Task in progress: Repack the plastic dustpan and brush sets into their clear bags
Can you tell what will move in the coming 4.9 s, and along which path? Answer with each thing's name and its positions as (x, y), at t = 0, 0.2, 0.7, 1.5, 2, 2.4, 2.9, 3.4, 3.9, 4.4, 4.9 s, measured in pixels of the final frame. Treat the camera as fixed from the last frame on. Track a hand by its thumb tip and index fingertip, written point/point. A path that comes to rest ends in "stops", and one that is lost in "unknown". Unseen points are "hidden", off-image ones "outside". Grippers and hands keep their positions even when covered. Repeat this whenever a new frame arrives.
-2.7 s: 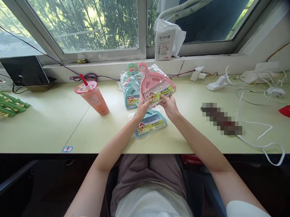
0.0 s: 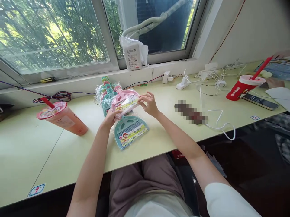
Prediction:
pink plastic dustpan: (125, 101) (128, 101) (128, 101) (129, 100) (133, 108) (143, 138) (126, 125) (115, 105) (114, 100) (115, 102) (113, 100)
pink hand brush with white bristles: (124, 99) (127, 100) (126, 99) (129, 98) (132, 106) (142, 136) (125, 123) (115, 103) (114, 99) (114, 101) (112, 98)
colorful paper label card: (127, 105) (130, 104) (129, 107) (131, 106) (137, 117) (148, 145) (129, 131) (118, 112) (117, 107) stops
clear plastic bag: (126, 102) (128, 102) (128, 103) (130, 101) (134, 111) (144, 141) (127, 127) (116, 107) (114, 102) (115, 103) (114, 101)
left hand: (124, 111)/(123, 107) (124, 111)/(123, 107) (124, 116)/(123, 104) (123, 107)/(113, 98) (123, 122)/(116, 111) (137, 157)/(129, 143) (119, 137)/(109, 127) (108, 115)/(99, 109) (106, 107)/(100, 106) (106, 106)/(98, 105) (105, 107)/(94, 103)
right hand: (138, 101)/(137, 103) (139, 101)/(138, 102) (137, 102)/(138, 99) (138, 103)/(139, 99) (146, 113)/(144, 107) (155, 136)/(153, 131) (137, 127)/(135, 117) (126, 107)/(126, 98) (123, 105)/(124, 97) (123, 105)/(124, 97) (124, 105)/(127, 98)

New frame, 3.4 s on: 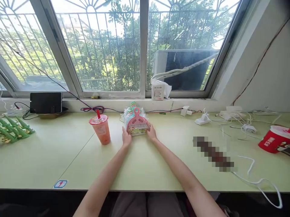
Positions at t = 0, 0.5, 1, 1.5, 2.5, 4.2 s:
pink plastic dustpan: (138, 124) (137, 120) (138, 122) (137, 120) (151, 121) (159, 116)
pink hand brush with white bristles: (138, 123) (138, 119) (138, 121) (137, 118) (151, 119) (158, 115)
colorful paper label card: (138, 131) (138, 126) (139, 128) (138, 127) (153, 128) (163, 120)
clear plastic bag: (138, 126) (138, 122) (139, 123) (138, 121) (151, 123) (121, 120)
left hand: (130, 131)/(124, 124) (131, 124)/(125, 122) (130, 124)/(124, 121) (130, 124)/(123, 120) (146, 128)/(145, 125) (120, 119)/(127, 118)
right hand: (146, 129)/(148, 120) (144, 126)/(146, 119) (144, 126)/(146, 119) (145, 126)/(148, 121) (158, 125)/(159, 120) (164, 122)/(167, 124)

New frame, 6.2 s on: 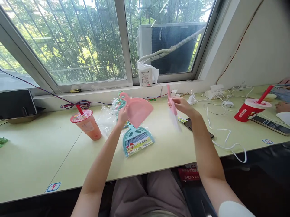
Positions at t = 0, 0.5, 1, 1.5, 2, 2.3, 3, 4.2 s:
pink plastic dustpan: (138, 111) (159, 119) (159, 119) (159, 119) (156, 120) (158, 118) (152, 121) (144, 115)
pink hand brush with white bristles: (173, 109) (169, 121) (167, 121) (165, 123) (161, 120) (158, 117) (152, 121) (144, 115)
colorful paper label card: (182, 120) (182, 120) (182, 120) (182, 120) (182, 120) (182, 120) (182, 120) (168, 116)
left hand: (128, 105)/(130, 109) (147, 114)/(149, 113) (120, 117)/(122, 115) (131, 117)/(133, 116) (158, 115)/(157, 114) (155, 108)/(154, 109) (147, 116)/(146, 115) (139, 115)/(138, 114)
right hand: (167, 103)/(168, 106) (167, 116)/(168, 113) (168, 113)/(169, 113) (163, 117)/(167, 117) (161, 113)/(163, 113) (158, 109)/(159, 110) (153, 113)/(152, 111) (166, 117)/(163, 113)

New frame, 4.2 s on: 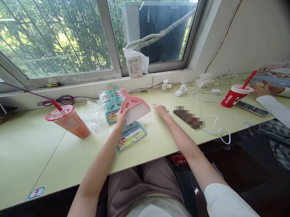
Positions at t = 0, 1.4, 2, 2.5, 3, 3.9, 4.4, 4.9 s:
pink plastic dustpan: (135, 108) hidden (137, 110) (134, 107) (135, 105) (138, 104) (141, 103) (137, 106)
pink hand brush with white bristles: (134, 108) hidden (136, 108) (133, 105) (133, 103) (137, 103) (140, 102) (135, 105)
colorful paper label card: (159, 108) (139, 113) (139, 115) (137, 112) (138, 111) (142, 108) (144, 107) (141, 109)
clear plastic bag: (94, 115) (94, 115) (94, 115) (94, 115) (94, 115) (92, 118) (108, 104) (106, 103)
right hand: (157, 109)/(154, 106) (142, 108)/(140, 109) (139, 111)/(139, 111) (143, 107)/(143, 105) (141, 111)/(143, 106) (143, 109)/(145, 104) (145, 107)/(148, 103) (142, 110)/(144, 106)

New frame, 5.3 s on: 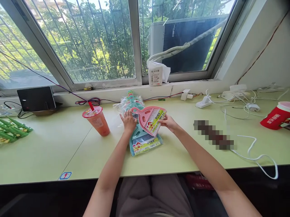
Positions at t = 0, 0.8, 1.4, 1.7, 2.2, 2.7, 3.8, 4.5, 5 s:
pink plastic dustpan: (151, 119) (151, 122) (152, 115) (156, 112) (157, 110) (154, 111) (159, 109) stops
pink hand brush with white bristles: (150, 118) (149, 120) (150, 114) (155, 110) (156, 109) (153, 110) (158, 108) stops
colorful paper label card: (156, 122) (155, 124) (155, 119) (159, 117) (160, 115) (157, 118) (162, 114) stops
clear plastic bag: (127, 108) (137, 111) (146, 106) (152, 106) (156, 108) (154, 110) (159, 109) (158, 111) (158, 111)
left hand: (135, 118)/(132, 110) (142, 117)/(145, 111) (142, 111)/(144, 110) (147, 114)/(148, 111) (152, 117)/(153, 114) (151, 120)/(147, 111) (159, 122)/(156, 114) (156, 119)/(152, 113) (155, 118)/(152, 114)
right hand: (157, 122)/(159, 117) (155, 123)/(157, 118) (156, 120)/(157, 118) (159, 118)/(160, 115) (160, 117)/(162, 115) (162, 114)/(161, 114) (163, 115)/(165, 112) stops

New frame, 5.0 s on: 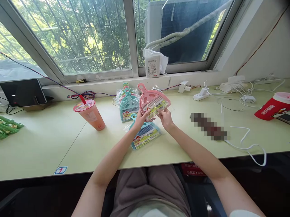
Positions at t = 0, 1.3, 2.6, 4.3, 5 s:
pink plastic dustpan: (154, 102) (144, 101) (151, 106) (148, 105) (151, 105)
pink hand brush with white bristles: (153, 101) (143, 99) (151, 105) (148, 103) (151, 103)
colorful paper label card: (157, 108) (147, 106) (153, 111) (150, 111) (152, 111)
clear plastic bag: (154, 104) (146, 104) (151, 108) (149, 107) (152, 106)
left hand: (151, 112)/(148, 107) (141, 109)/(139, 105) (142, 109)/(146, 109) (142, 109)/(139, 107) (144, 110)/(141, 105)

